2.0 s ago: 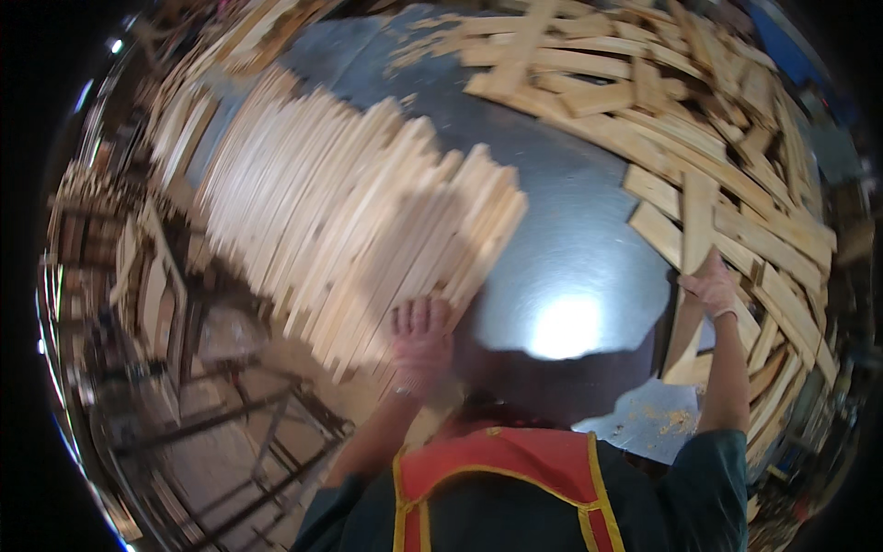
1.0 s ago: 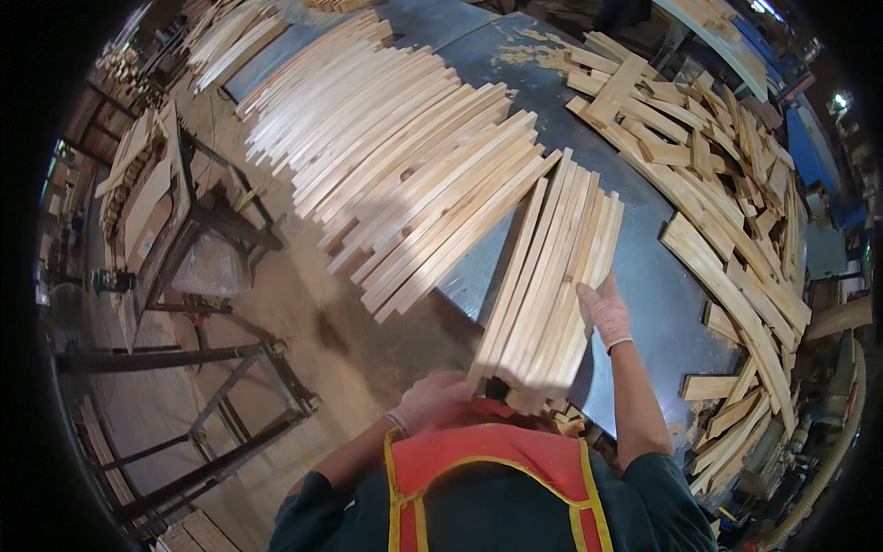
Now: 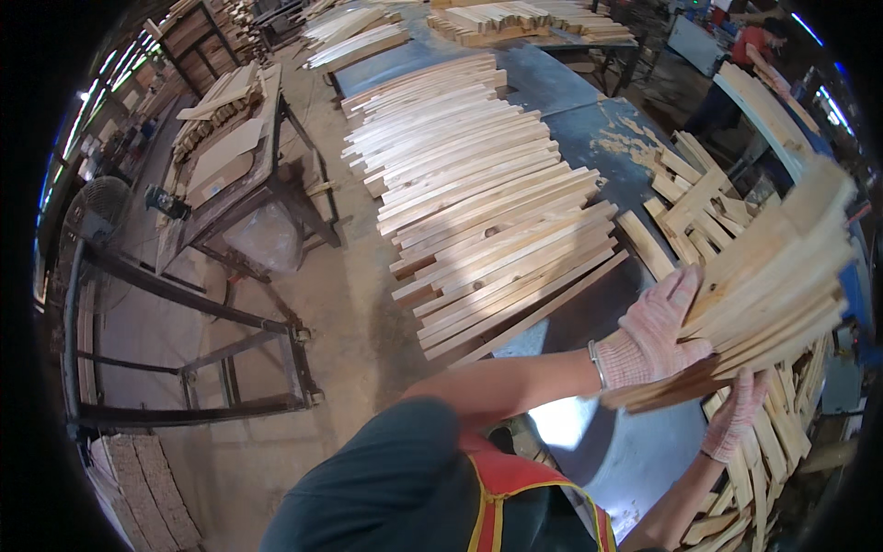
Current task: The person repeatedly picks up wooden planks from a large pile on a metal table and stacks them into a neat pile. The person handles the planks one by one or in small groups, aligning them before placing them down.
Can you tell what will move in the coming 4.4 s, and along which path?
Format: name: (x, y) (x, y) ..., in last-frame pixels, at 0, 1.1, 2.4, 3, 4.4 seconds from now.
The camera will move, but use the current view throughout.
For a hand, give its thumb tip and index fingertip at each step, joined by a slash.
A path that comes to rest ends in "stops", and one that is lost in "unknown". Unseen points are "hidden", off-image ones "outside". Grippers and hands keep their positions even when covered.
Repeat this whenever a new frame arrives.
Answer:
bundle of wooden planks: (752, 297) (591, 339) (580, 352) (581, 348) (545, 248)
yellowish wooden plank: hidden hidden (487, 212) (484, 175) (466, 143)
left hand: (696, 351)/(683, 269) (549, 378)/(564, 340) (400, 232)/(412, 242) (446, 170)/(457, 172) (519, 313)/(542, 298)
right hand: (744, 374)/(758, 353) (583, 376)/(592, 361) (585, 411)/(601, 398) (576, 378)/(612, 373) (541, 264)/(569, 284)

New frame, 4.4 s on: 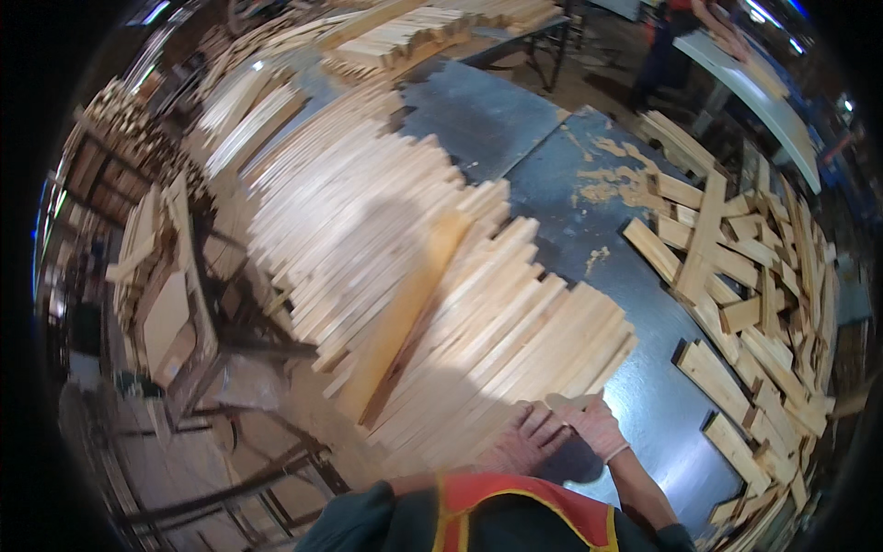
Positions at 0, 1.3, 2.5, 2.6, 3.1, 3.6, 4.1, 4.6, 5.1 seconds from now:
pale wooden plank: hidden (628, 453) (558, 407) (558, 407) (558, 407) (558, 407) hidden hidden hidden
wide wooden plank: hidden (725, 483) (784, 398) (836, 361) (838, 324) (838, 324) (838, 324) hidden hidden
knotty wooden plank: hidden (730, 485) (730, 485) (730, 485) (730, 483) (700, 458) (571, 419) (573, 447) (573, 447)
long pale wooden plank: hidden hidden hidden hidden (797, 473) (797, 473) (797, 473) (728, 382) (640, 437)
left hand: (543, 453)/(563, 429) (568, 487)/(592, 449) (553, 463)/(585, 431) (573, 475)/(605, 445) (636, 498)/(671, 472) (613, 480)/(615, 449) (514, 442)/(522, 411) (596, 483)/(607, 458) (622, 462)/(625, 447)
right hand: (555, 408)/(586, 396) (722, 489)/(724, 492) (771, 454)/(778, 440) (802, 440)/(807, 428) (693, 482)/(706, 461) (688, 462)/(709, 428) (729, 461)/(734, 446) (736, 429)/(753, 396) (596, 522)/(603, 499)

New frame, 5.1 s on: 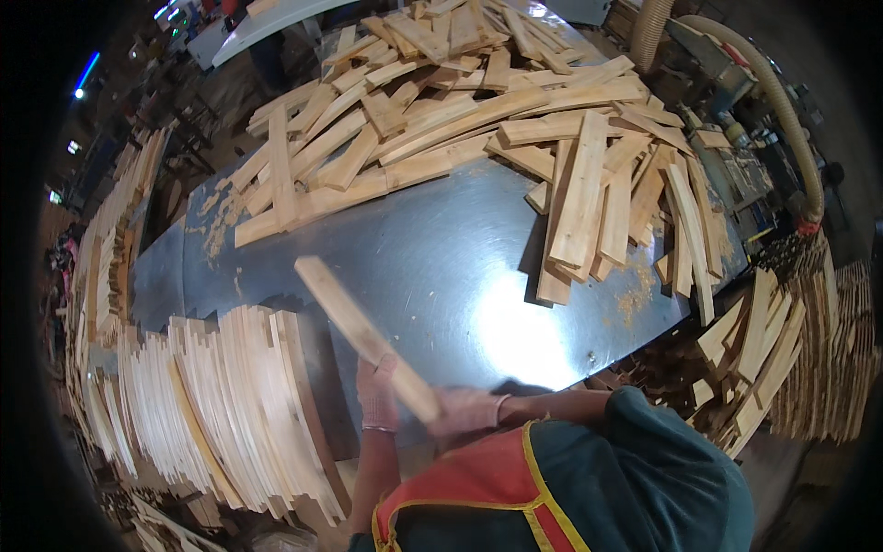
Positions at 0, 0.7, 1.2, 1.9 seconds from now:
long pale wooden plank: (367, 339) (303, 387) stops
pale wooden plank: (579, 188) (579, 188) (567, 174) (385, 342)
light wooden plank: (617, 207) (617, 207) (617, 207) (460, 334)
tan wooden plank: hidden (614, 161) (609, 161) (440, 280)
left hand: (385, 367)/(380, 354) (406, 353)/(381, 318) (562, 257)/(531, 210) (412, 437)/(391, 421)
right hand: (435, 424)/(434, 398) (626, 214)/(643, 209) (609, 165)/(614, 173) (453, 357)/(455, 341)

